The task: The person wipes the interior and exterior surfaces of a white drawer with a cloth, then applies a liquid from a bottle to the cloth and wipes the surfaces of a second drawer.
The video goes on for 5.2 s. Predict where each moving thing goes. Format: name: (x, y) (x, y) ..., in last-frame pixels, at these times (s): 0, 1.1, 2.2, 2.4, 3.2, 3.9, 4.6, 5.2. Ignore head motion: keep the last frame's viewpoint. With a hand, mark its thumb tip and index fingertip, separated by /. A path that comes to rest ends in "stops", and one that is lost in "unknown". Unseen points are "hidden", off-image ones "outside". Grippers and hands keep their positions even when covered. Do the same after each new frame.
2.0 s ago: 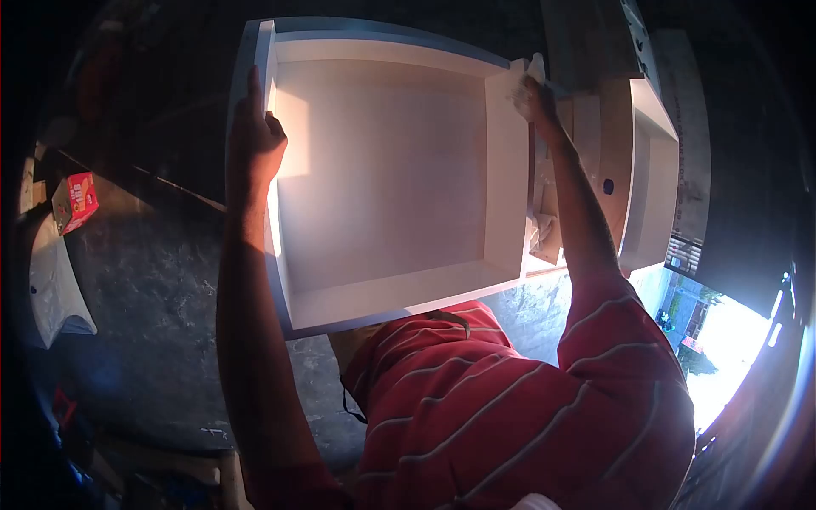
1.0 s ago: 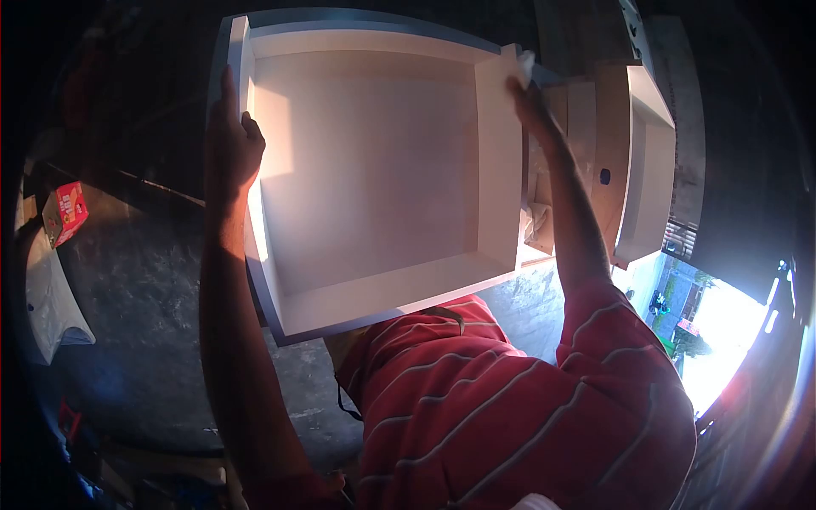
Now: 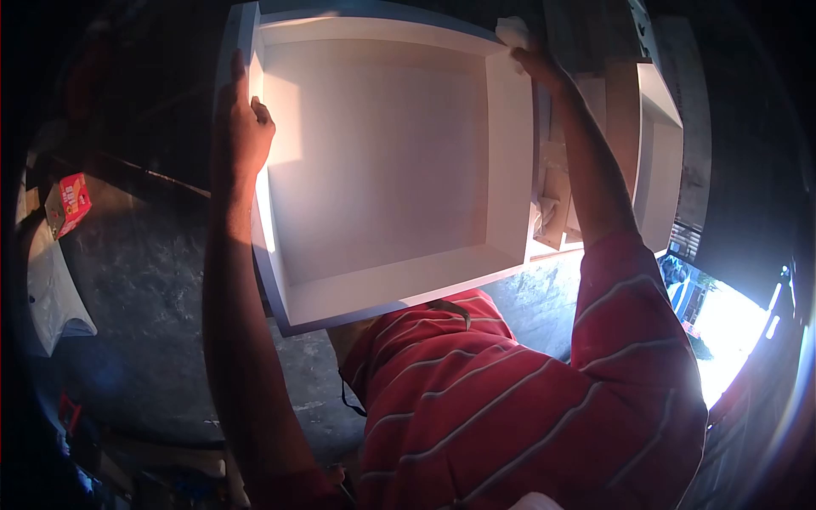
white wiping cloth: (513, 32) (288, 34) outside (264, 13) (300, 96) (334, 169) (286, 59) (302, 60)
left hand: (253, 94)/(239, 47) (245, 99)/(223, 69) (246, 105)/(219, 75) (245, 104)/(217, 74) (251, 102)/(223, 74) (247, 91)/(227, 67) (249, 94)/(226, 74) (246, 96)/(220, 72)
right hand: (504, 43)/(509, 35) (305, 28)/(303, 22) (288, 17)/(291, 3) (253, 50)/(255, 30) (426, 27)/(414, 7) (338, 207)/(318, 189) (273, 69)/(274, 51) (284, 72)/(282, 53)

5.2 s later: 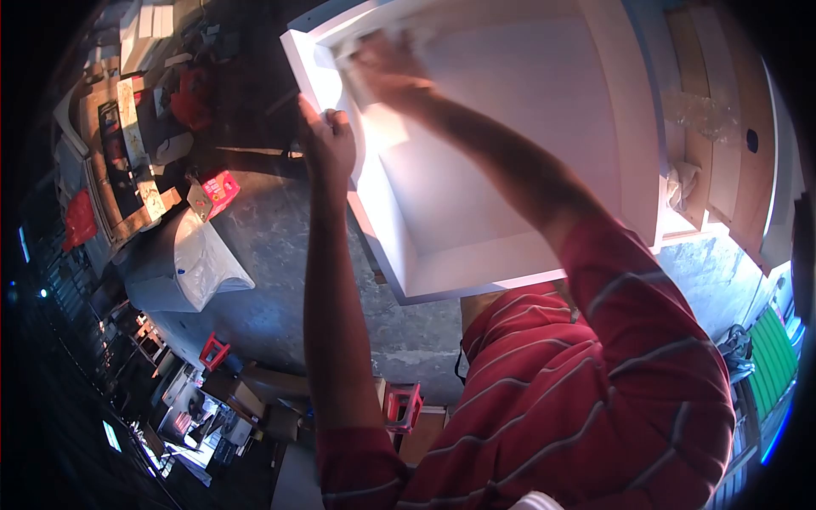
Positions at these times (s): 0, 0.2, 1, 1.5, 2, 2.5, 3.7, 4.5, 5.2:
white wooden drawer: (482, 134) (484, 133) (472, 138) (476, 146) (487, 142) (481, 147) (490, 136) (493, 152) (486, 144)
white wiping cloth: (380, 51) (388, 44) (543, 33) (553, 119) (426, 194) (475, 87) (553, 127) (550, 34) (380, 52)
left hand: (331, 106)/(299, 91) (331, 105)/(298, 91) (332, 109)/(301, 95) (336, 102)/(314, 91) (334, 101)/(309, 87) (335, 99)/(312, 87) (558, 275)/(556, 228) (545, 255)/(536, 221) (398, 237)/(369, 227)
right hand: (367, 67)/(358, 51) (378, 63)/(366, 44) (546, 43)/(548, 20) (554, 132)/(546, 105) (437, 239)/(415, 223) (476, 91)/(476, 70) (544, 135)/(562, 105) (541, 42)/(550, 15) (354, 68)/(347, 47)

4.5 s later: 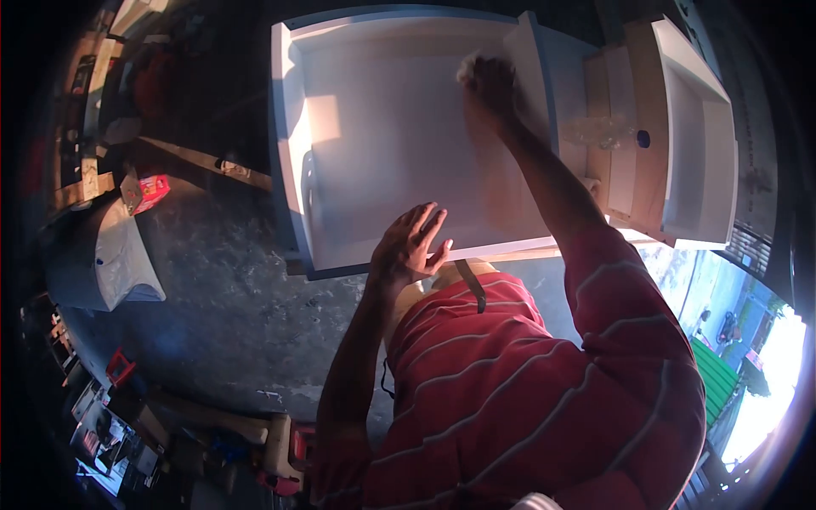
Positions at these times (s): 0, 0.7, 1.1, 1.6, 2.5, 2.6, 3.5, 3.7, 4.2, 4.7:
white wiping cloth: (474, 69) (335, 64) (342, 161) (343, 156) (343, 104) (336, 74) (333, 84) (329, 92) (333, 96) (344, 90)
left hand: (447, 238)/(440, 207) (316, 214)/(292, 201) (313, 217)/(289, 201) (304, 215)/(285, 200) stops
right hand: (465, 75)/(478, 54) (312, 72)/(312, 55) (334, 183)/(327, 175) (333, 189)/(328, 177) (321, 139)/(317, 134) (315, 98)/(308, 90) (311, 59)/(313, 53) (304, 64)/(307, 66) (307, 66)/(311, 69) outside

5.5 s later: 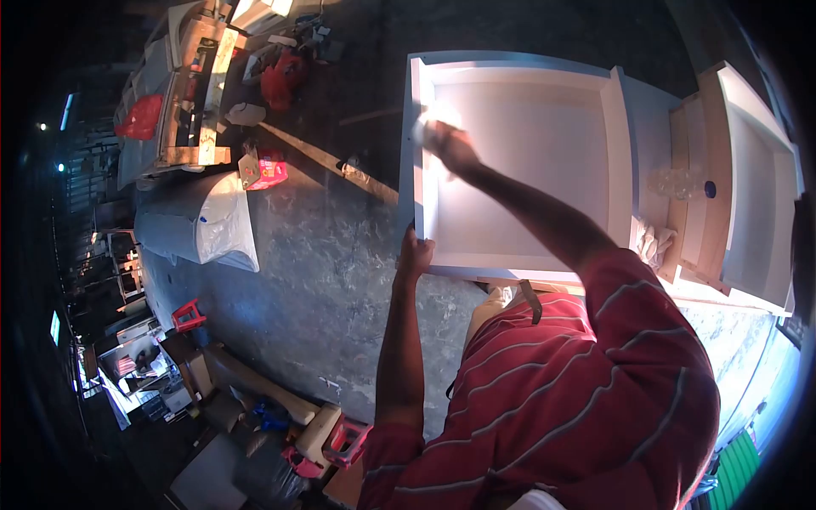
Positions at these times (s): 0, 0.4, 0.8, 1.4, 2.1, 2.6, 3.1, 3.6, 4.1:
white wooden drawer: (520, 172) (507, 167) (495, 161) (500, 238) (549, 213) (548, 215) (530, 302) (552, 323) (573, 273)
white wiping cloth: (433, 127) (422, 100) (526, 18) (592, 51) (494, 150) (534, 83) (509, 183) (617, 221) (637, 107)
left hand: (428, 238)/(426, 217) (427, 238)/(406, 195) (406, 319)/(320, 281) (402, 297)/(406, 255) (407, 315)/(412, 255) (400, 320)/(408, 262) (422, 330)/(423, 273) (554, 362)/(501, 300) (552, 349)/(522, 298)
right hand: (424, 138)/(435, 133) (399, 100)/(431, 68) (514, 11)/outside (612, 64)/(612, 30) (558, 184)/(506, 129) (572, 119)/(516, 85) (609, 166)/(534, 144) (641, 238)/(648, 207) (661, 160)/(656, 152)

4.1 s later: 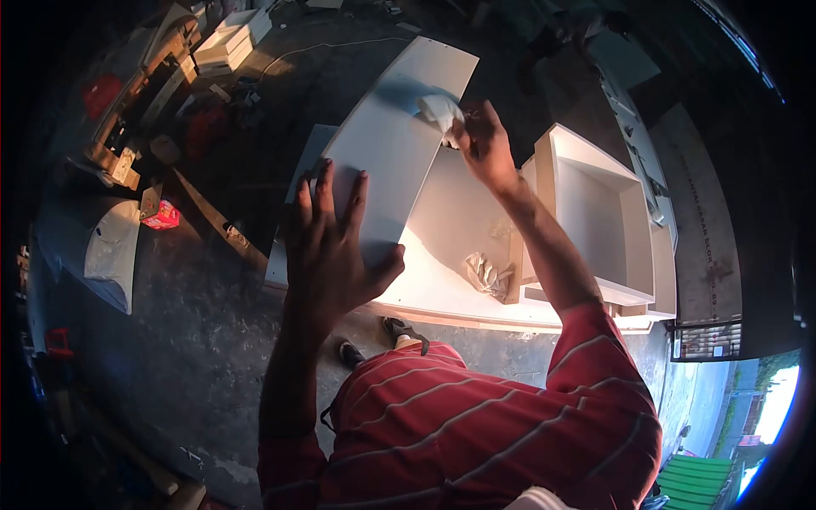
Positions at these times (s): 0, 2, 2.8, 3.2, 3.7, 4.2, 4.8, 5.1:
white wooden drawer: (389, 159) (380, 151) (385, 155) (381, 159) (381, 156) (378, 162) (376, 173) (380, 169)
white wiping cloth: (441, 117) (394, 116) (414, 58) (423, 56) (427, 64) (435, 60) (359, 213) (335, 222)
left hand: (388, 245)/(361, 172) (391, 245)/(359, 171) (396, 248)/(367, 172) (402, 244)/(366, 171) (403, 240)/(360, 157) (401, 240)/(361, 155) (406, 278)/(298, 240) (403, 266)/(317, 230)
right hand: (449, 132)/(448, 132) (417, 105)/(406, 86) (420, 67)/(415, 52) (425, 61)/(422, 49) (433, 85)/(419, 66) (432, 72)/(428, 61) (362, 234)/(329, 193) (367, 231)/(321, 186)

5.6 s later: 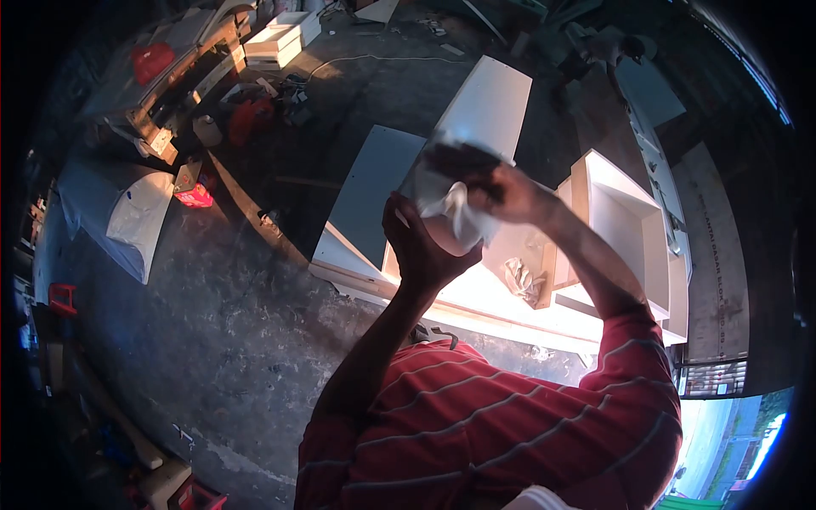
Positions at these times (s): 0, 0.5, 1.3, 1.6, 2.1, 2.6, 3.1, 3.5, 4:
white wiping cloth: (453, 189) (464, 149) (491, 74) (472, 117) (472, 122) (469, 135) (473, 146) (494, 100) (492, 76)
left hand: (478, 242)/(405, 191) (477, 234)/(401, 187) (468, 244)/(394, 197) (473, 246)/(398, 196) (468, 246)/(396, 200) (467, 245)/(397, 200) (468, 248)/(394, 202) (467, 250)/(396, 204) (450, 256)/(394, 208)
right hand: (474, 187)/(446, 148) (464, 156)/(449, 126) (492, 71)/(487, 63) (466, 134)/(453, 105) (470, 130)/(453, 106) (461, 145)/(452, 109) (465, 157)/(453, 128) (473, 110)/(461, 91) (486, 72)/(485, 62)

